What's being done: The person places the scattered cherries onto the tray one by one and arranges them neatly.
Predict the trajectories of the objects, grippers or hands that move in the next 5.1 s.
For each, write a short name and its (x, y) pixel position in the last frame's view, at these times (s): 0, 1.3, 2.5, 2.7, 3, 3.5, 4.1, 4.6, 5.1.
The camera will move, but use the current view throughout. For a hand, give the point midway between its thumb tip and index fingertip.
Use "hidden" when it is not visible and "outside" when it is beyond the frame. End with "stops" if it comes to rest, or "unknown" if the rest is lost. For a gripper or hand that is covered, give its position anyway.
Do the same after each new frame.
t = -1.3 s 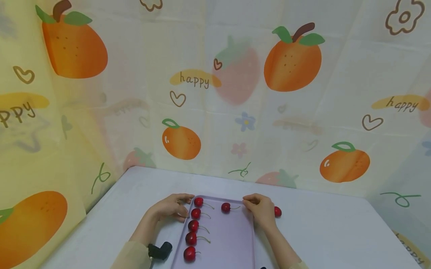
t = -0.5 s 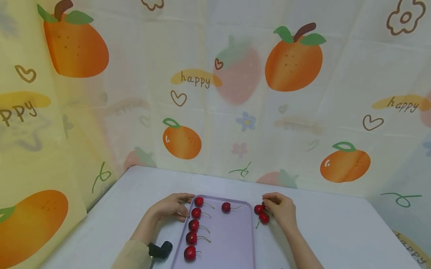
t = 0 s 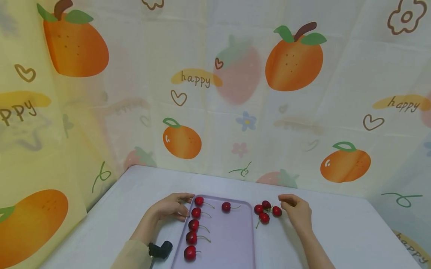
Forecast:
red cherry: (277, 211) (276, 211) (283, 203) (282, 202) (277, 200) (259, 202) (244, 206) (237, 209) (231, 214)
right hand: (276, 199) (272, 210) (277, 200) (276, 198) (270, 196) (253, 201) (237, 204) (229, 207) (224, 214)

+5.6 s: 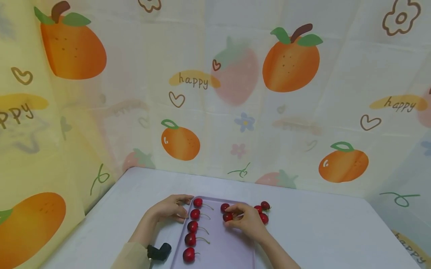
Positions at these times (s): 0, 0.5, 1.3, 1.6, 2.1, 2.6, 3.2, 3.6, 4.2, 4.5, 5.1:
right hand: (221, 216) (221, 219) (220, 220) (220, 220) (223, 217) (231, 208) (255, 199) (268, 199) (269, 206) stops

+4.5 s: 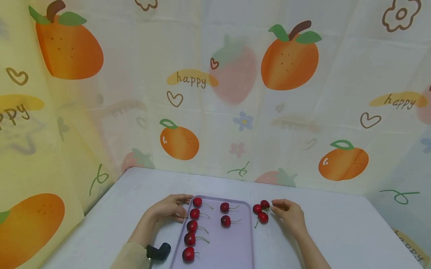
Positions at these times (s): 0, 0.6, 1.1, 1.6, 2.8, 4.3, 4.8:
red cherry: (257, 209) (256, 209) (256, 209) (256, 210) (255, 210) (237, 217) (231, 223)
right hand: (268, 205) (266, 206) (266, 208) (266, 208) (266, 208) (248, 213) (242, 219)

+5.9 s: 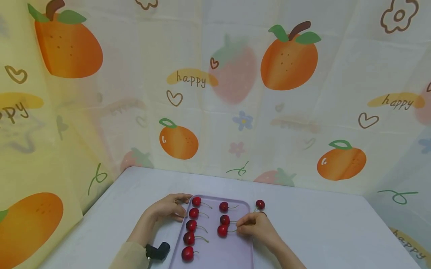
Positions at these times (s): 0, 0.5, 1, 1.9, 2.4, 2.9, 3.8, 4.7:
right hand: (233, 226) (232, 226) (234, 225) (241, 217) (255, 206) (264, 205) (257, 213) (256, 212)

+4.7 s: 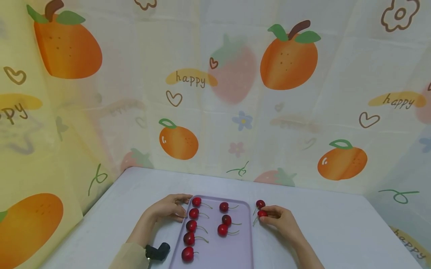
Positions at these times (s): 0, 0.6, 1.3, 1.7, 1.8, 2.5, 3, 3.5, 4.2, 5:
red cherry: (262, 214) (263, 212) (262, 209) (256, 210) (254, 210) (238, 221) (229, 231) (226, 237) (223, 244) (224, 245)
right hand: (256, 213) (257, 209) (257, 207) (251, 207) (249, 208) (232, 220) (223, 229) (220, 236) (217, 243) (218, 242)

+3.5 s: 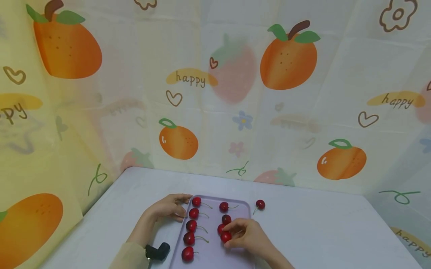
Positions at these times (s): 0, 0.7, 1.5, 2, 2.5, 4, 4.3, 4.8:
red cherry: (226, 237) (223, 244) stops
right hand: (220, 236) (217, 243) (218, 242) (220, 238) (226, 231) (256, 203) stops

